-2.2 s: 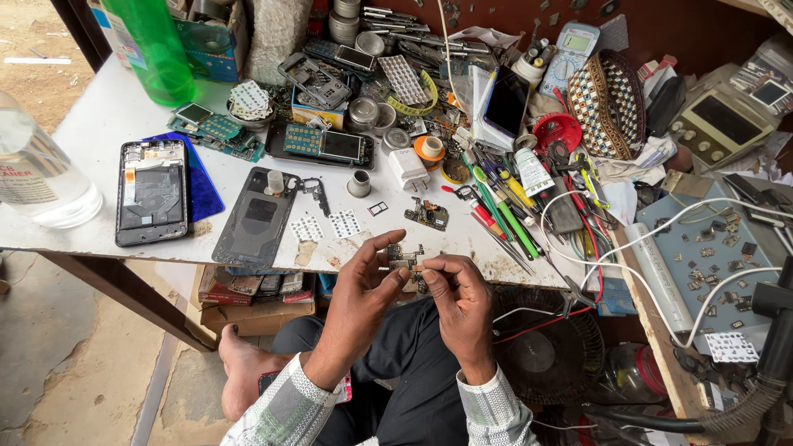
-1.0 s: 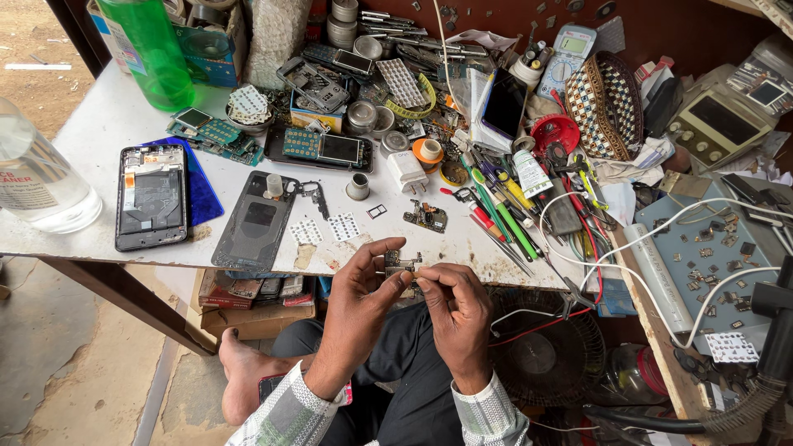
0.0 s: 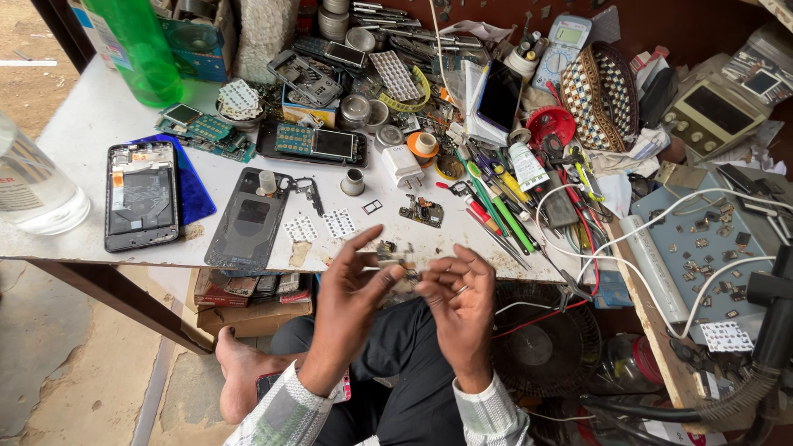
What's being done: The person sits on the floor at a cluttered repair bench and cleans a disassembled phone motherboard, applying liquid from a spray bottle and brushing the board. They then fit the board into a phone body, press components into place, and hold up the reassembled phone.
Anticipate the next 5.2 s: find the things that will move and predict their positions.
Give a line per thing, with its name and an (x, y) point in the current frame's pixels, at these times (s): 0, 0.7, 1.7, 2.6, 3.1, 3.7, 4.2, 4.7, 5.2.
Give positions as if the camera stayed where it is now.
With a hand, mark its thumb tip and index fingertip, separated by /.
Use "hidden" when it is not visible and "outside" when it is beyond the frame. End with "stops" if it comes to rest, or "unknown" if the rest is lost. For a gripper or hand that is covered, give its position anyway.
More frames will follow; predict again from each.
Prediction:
phone motherboard: (396, 263) (341, 241) (361, 234) (385, 313) (387, 334) (371, 347) (363, 341) (377, 341) (374, 340)
small black camera module: hidden (386, 246) (427, 246) (426, 297) (410, 331) (424, 334) (416, 341) (400, 338) (394, 334)
left hand: (397, 271)/(382, 228) (341, 252)/(328, 220) (351, 263)/(357, 245) (380, 320)/(382, 277) (371, 335)/(372, 307) (357, 367)/(362, 352) (349, 351)/(347, 333) (362, 346)/(338, 311) (362, 346)/(341, 310)
right hand: (427, 281)/(459, 245) (394, 256)/(393, 232) (433, 256)/(425, 236) (443, 301)/(432, 285) (423, 333)/(412, 315) (439, 340)/(430, 329) (420, 346)/(415, 332) (412, 343)/(401, 330) (404, 342)/(395, 331)

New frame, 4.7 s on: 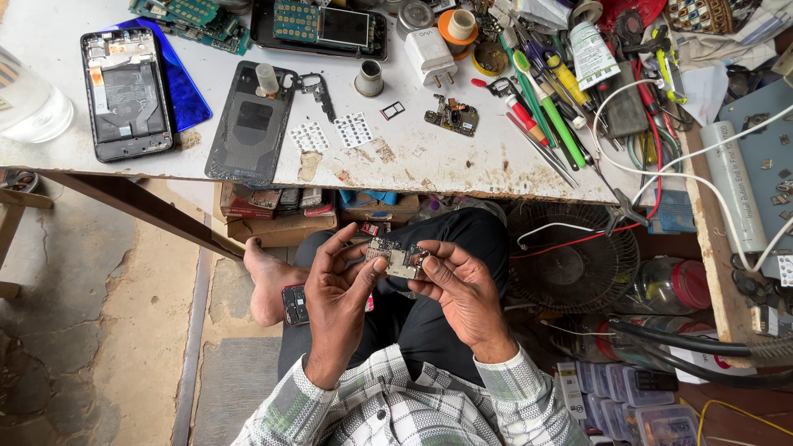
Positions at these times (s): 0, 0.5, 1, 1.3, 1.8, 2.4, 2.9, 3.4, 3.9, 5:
right hand: (433, 262)/(421, 248) (424, 260)/(415, 249) (422, 261)/(416, 248) (422, 262)/(418, 249) (420, 264)/(416, 247) (418, 266)/(412, 251) (419, 263)/(413, 248) (419, 261)/(413, 249) (413, 264)/(412, 246) (411, 266)/(411, 249)

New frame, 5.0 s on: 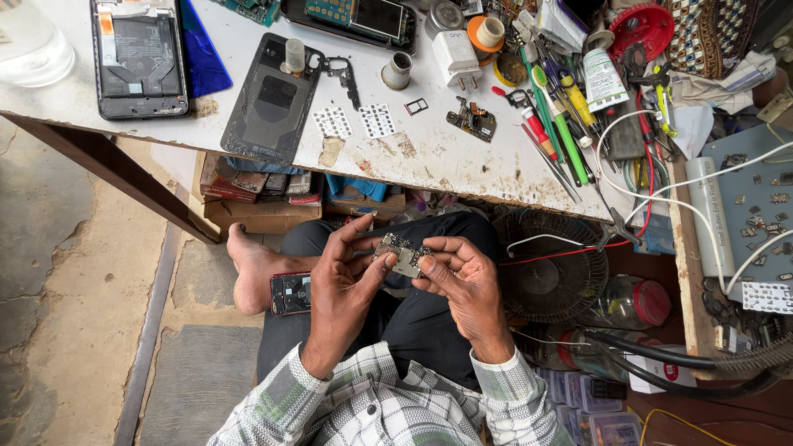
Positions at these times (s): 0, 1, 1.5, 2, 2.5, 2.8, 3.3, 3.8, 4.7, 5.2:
phone motherboard: (404, 254) (408, 259) (418, 263) (425, 265) (420, 254) (419, 256) (422, 255) (404, 242) (396, 248) (401, 253)
left hand: (389, 259)/(369, 217) (391, 267)/(374, 225) (401, 274)/(384, 228) (406, 277)/(389, 228) (400, 259)/(377, 211) (401, 261)/(378, 214) (405, 263)/(384, 217) (390, 251)/(358, 207) (401, 253)/(361, 206) (406, 257)/(359, 213)
right hand: (428, 260)/(427, 244) (426, 269)/(423, 250) (437, 269)/(430, 257) (439, 273)/(432, 264) (439, 270)/(432, 240) (431, 269)/(439, 225) (433, 266)/(448, 225) (420, 262)/(445, 206) (414, 265)/(442, 212) (417, 270)/(447, 217)

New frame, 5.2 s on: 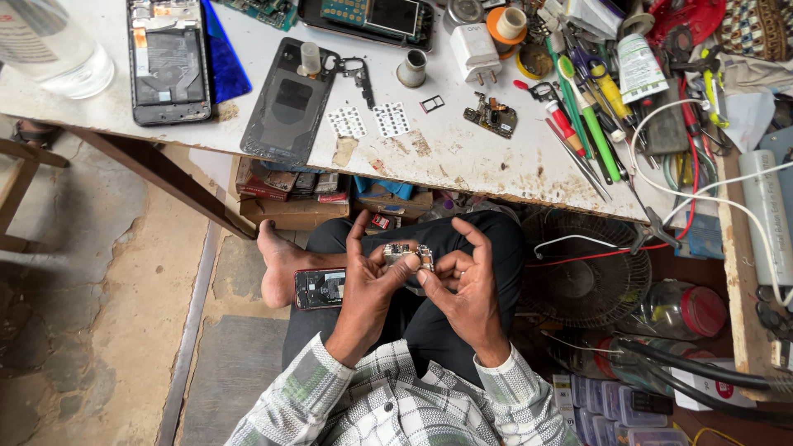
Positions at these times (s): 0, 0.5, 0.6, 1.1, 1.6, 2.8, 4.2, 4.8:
phone motherboard: (408, 256) (393, 259) (390, 266) (379, 303) (440, 259) (454, 301) (444, 308) (441, 308)
red-edged open phone body: (337, 287) (337, 287) (337, 287) (337, 287) (337, 287) (392, 303) (434, 332) (433, 331)
left hand: (412, 261)/(369, 215) (408, 279)/(357, 213) (386, 286)/(373, 213) (348, 311)/(406, 246) (339, 314)/(333, 265) (393, 308)/(393, 274) (440, 346)/(434, 299) (440, 342)/(426, 287)
right hand: (423, 274)/(456, 221) (404, 298)/(443, 252) (401, 305)/(445, 254) (395, 326)/(409, 265) (442, 284)/(477, 252) (462, 317)/(475, 277) (469, 310)/(466, 301) (468, 308)/(464, 299)

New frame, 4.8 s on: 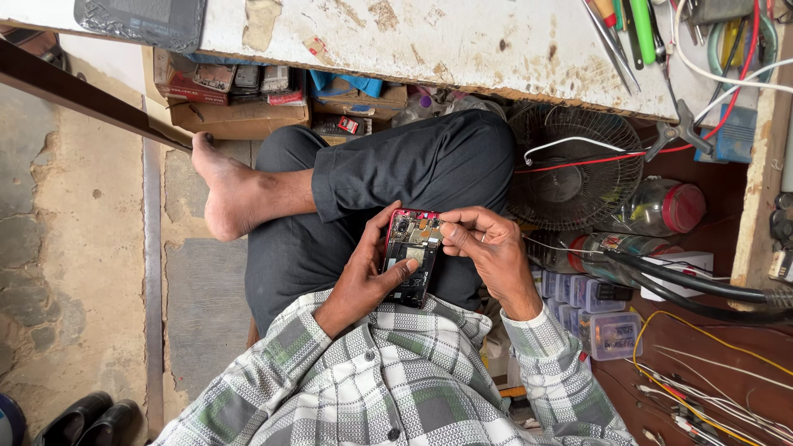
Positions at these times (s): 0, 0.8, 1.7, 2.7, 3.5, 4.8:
phone motherboard: (416, 228) (415, 229) (414, 230) (414, 232) (434, 232) (434, 233)
red-edged open phone body: (408, 256) (408, 258) (408, 259) (409, 260) (424, 263) (427, 264)
metal tweezers: (608, 46) (608, 46) (608, 46) (608, 46) (599, 28) (493, 246)
left hand: (417, 266)/(399, 205) (416, 266)/(397, 202) (412, 261)/(394, 200) (413, 260)/(396, 204) (434, 257)/(421, 199) (437, 246)/(430, 211)
right hand: (448, 227)/(444, 217) (443, 223)/(449, 216) (444, 236)/(449, 212) (442, 240)/(442, 220) (621, 63)/(644, 46) (464, 235)/(473, 228)

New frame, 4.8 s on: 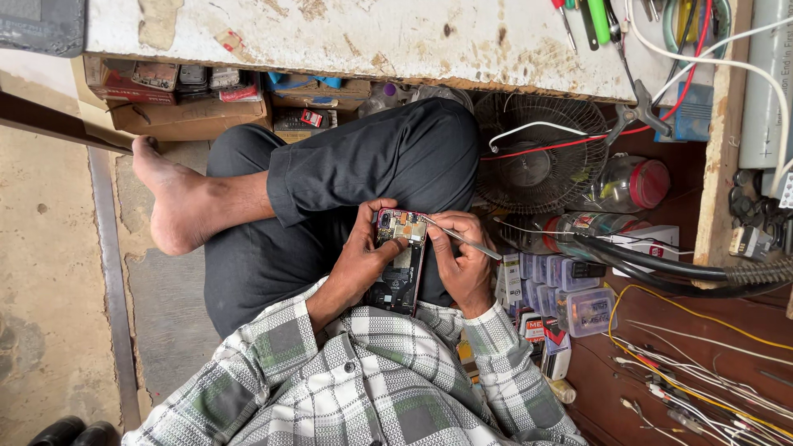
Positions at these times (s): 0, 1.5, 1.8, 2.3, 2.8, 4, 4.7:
metal tweezers: (461, 238) (493, 221) (469, 223) (463, 221) (456, 218) stops
left hand: (405, 241)/(396, 205) (396, 240)/(397, 207) (400, 227)/(397, 212) (402, 218)/(395, 210) (397, 231)/(404, 203) (397, 233)/(400, 204) (407, 241)/(392, 197)
right hand: (431, 230)/(439, 221) (460, 227)/(460, 218) (436, 234)/(438, 221) (427, 225)/(428, 221) (425, 223)/(426, 219) (420, 231)/(421, 217) (423, 236)/(423, 222)

